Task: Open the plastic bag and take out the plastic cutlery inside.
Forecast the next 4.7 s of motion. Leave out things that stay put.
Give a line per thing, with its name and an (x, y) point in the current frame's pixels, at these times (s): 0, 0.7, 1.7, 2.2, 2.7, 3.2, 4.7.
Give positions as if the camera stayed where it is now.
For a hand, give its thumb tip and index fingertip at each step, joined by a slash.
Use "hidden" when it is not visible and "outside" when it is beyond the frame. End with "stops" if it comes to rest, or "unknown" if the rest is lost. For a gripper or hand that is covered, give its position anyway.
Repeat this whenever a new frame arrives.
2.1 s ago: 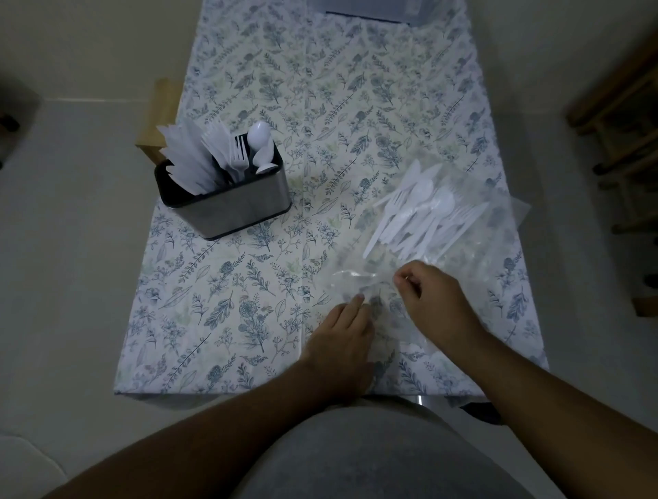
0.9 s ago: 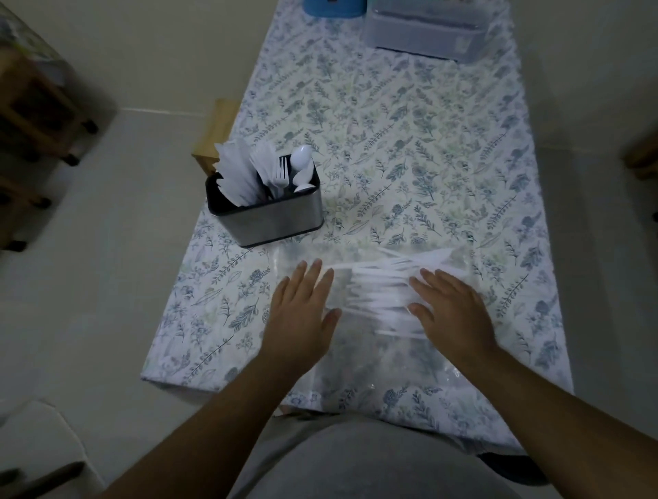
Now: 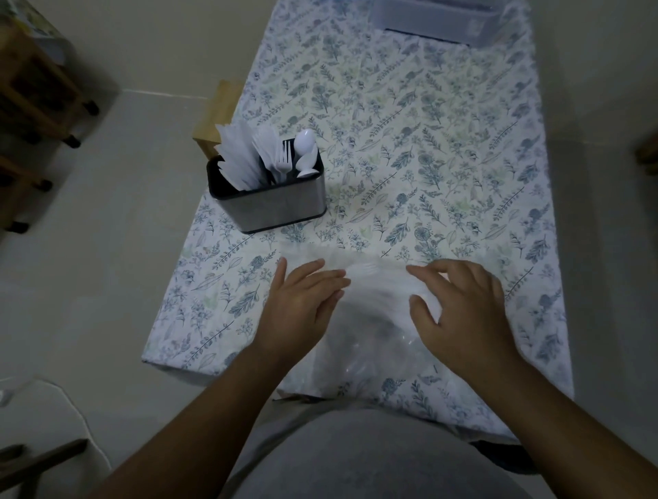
clear plastic bag: (386, 319) (375, 322) (390, 331) (394, 327) (391, 332) (398, 335) (434, 298)
bunch of mixed white plastic cutlery: (380, 290) (370, 294) (368, 304) (363, 302) (364, 310) (367, 310) (352, 315)
left hand: (335, 289)/(344, 280) (299, 278)/(283, 255) (313, 291)/(300, 264) (314, 293)/(309, 271) (317, 289)/(310, 275) (308, 279)/(306, 277) (314, 284)/(306, 277)
right hand: (420, 298)/(410, 278) (409, 291)/(402, 280) (409, 307)/(401, 293) (393, 288)/(389, 283) (393, 300)/(381, 289) (407, 312)/(406, 300) (338, 313)/(350, 303)

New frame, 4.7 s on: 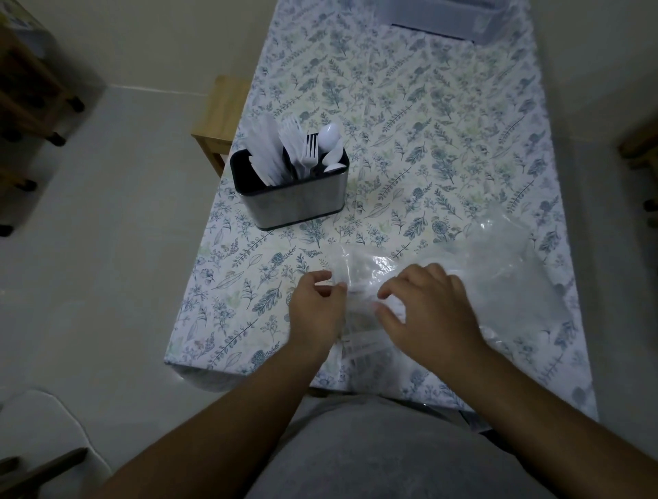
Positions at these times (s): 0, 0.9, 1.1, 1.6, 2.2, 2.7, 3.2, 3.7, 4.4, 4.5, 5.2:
clear plastic bag: (468, 288) (464, 287) (471, 289) (485, 282) (458, 283) (459, 284) (438, 288) (478, 302) (459, 309) (463, 309) (492, 300)
bunch of mixed white plastic cutlery: (380, 309) (393, 307) (400, 303) (395, 298) (327, 317) (297, 273) (310, 267) stops
bunch of white plastic knives: hidden hidden hidden hidden hidden hidden (417, 285) (431, 289) (420, 302) (411, 298) (395, 301)
left hand: (343, 279)/(332, 272) (391, 320)/(375, 281) (388, 301)/(383, 290) (386, 302)/(383, 293) (312, 342)/(298, 330) (303, 300)/(284, 300) (360, 295)/(337, 280) (369, 291)/(373, 311) (379, 293)/(378, 300) (391, 291)/(386, 297) (388, 310)/(384, 282)
right hand: (374, 306)/(383, 297) (405, 304)/(399, 306) (411, 302)/(403, 302) (412, 293)/(410, 280) (372, 329)/(357, 267) (392, 310)/(370, 262) (453, 291)/(442, 249) (481, 266)/(472, 257) (463, 288)/(453, 269) (424, 306)/(431, 296) (425, 295)/(427, 312)

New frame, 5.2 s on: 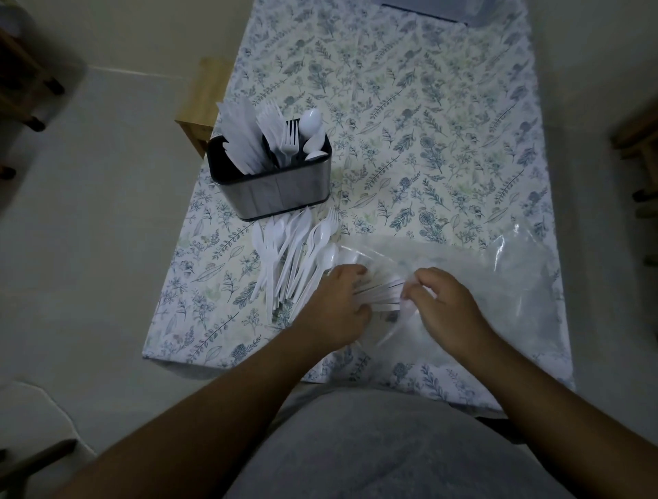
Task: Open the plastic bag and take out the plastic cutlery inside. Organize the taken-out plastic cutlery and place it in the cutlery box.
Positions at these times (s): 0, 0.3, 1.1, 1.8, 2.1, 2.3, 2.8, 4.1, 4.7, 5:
clear plastic bag: (473, 293) (476, 290) (475, 286) (489, 261) (489, 267) stops
bunch of white plastic knives: (378, 293) (392, 291) (383, 292) (329, 282) (353, 272) (373, 269) (368, 276) (385, 273) (361, 282) (352, 285)
left hand: (370, 303)/(367, 274) (391, 303)/(370, 272) (370, 316)/(375, 292) (320, 321)/(310, 333) (354, 305)/(357, 311) (352, 293)/(364, 304) (350, 289)/(365, 303) (264, 265)/(259, 260) (273, 261)/(259, 265) (280, 265)/(266, 264)
right hand: (407, 288)/(410, 305) (416, 286)/(412, 298) (412, 283)/(417, 291) (392, 320)/(389, 282) (361, 289)/(356, 288) (359, 275)/(347, 283) (352, 286)/(347, 282) (380, 266)/(360, 278) (360, 274)/(336, 281) (345, 287)/(329, 281)

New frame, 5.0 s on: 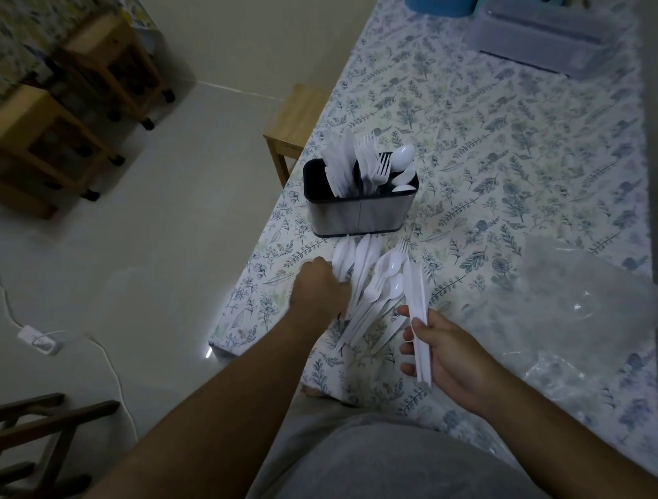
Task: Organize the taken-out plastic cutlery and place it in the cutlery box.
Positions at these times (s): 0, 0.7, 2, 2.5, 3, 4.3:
bunch of white plastic knives: (418, 319) (420, 313) (427, 321) (421, 322) (434, 318) (438, 316)
left hand: (346, 285)/(332, 281) (326, 303)/(311, 305) (362, 288)/(348, 288) (352, 302)/(335, 299) (350, 295)/(334, 304) (336, 303)/(333, 302)
right hand: (411, 320)/(395, 311) (403, 328)/(394, 309) (411, 314)/(406, 318) (388, 332)/(394, 326) (404, 318)/(406, 320) (400, 323)/(406, 317)

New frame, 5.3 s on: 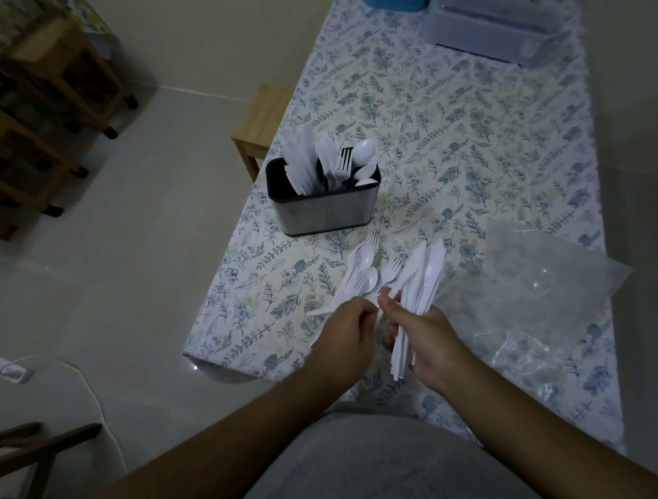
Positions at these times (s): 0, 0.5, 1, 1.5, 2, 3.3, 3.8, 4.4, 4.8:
bunch of white plastic knives: (416, 301) (429, 306) (430, 303) (434, 251) (406, 262) (284, 149) (266, 114) (275, 164) (277, 175)
bunch of white plastic forks: hidden (331, 260) (319, 272) (319, 272) (319, 272) (319, 272) (319, 272) (319, 272) (318, 267)
left hand: (373, 315)/(378, 322) (316, 281)/(319, 284) (351, 297)/(343, 274) (368, 277)/(403, 278) (382, 255)/(395, 258) (276, 171)/(278, 142) (257, 140)/(256, 118) (260, 189)/(254, 161) (309, 286)/(301, 284)
right hand: (380, 298)/(383, 304) (396, 298)/(391, 314) (401, 295)/(400, 303) (396, 251)/(396, 254) (393, 265)/(390, 271) (282, 170)/(279, 162) (266, 134)/(265, 121) (279, 161)/(287, 134) (356, 245)/(348, 235)

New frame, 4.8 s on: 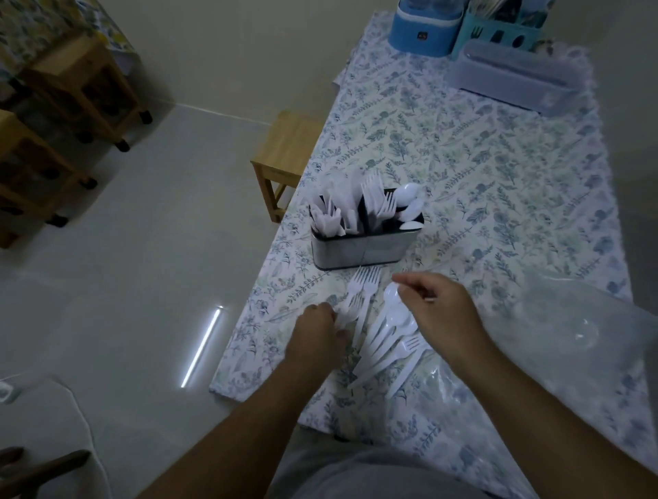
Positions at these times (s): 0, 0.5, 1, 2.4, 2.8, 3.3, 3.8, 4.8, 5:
bunch of white plastic forks: (352, 303) (365, 308) (435, 370) (432, 346) (443, 372) (448, 368) (460, 375) (448, 369) (450, 372)
left hand: (343, 324)/(335, 322) (365, 332)/(365, 336) (351, 314)/(342, 297) (418, 345)/(425, 325) (389, 364)/(387, 348) (440, 365)/(440, 351) (432, 310)/(423, 306) (406, 336)/(398, 333) (417, 345)/(405, 333)
right hand: (404, 289)/(394, 279) (398, 337)/(394, 328) (426, 355)/(416, 336) (432, 338)/(421, 323) (444, 358)/(440, 337) (450, 362)/(448, 336) (461, 368)/(463, 340) (446, 362)/(445, 340) (448, 365)/(448, 341)

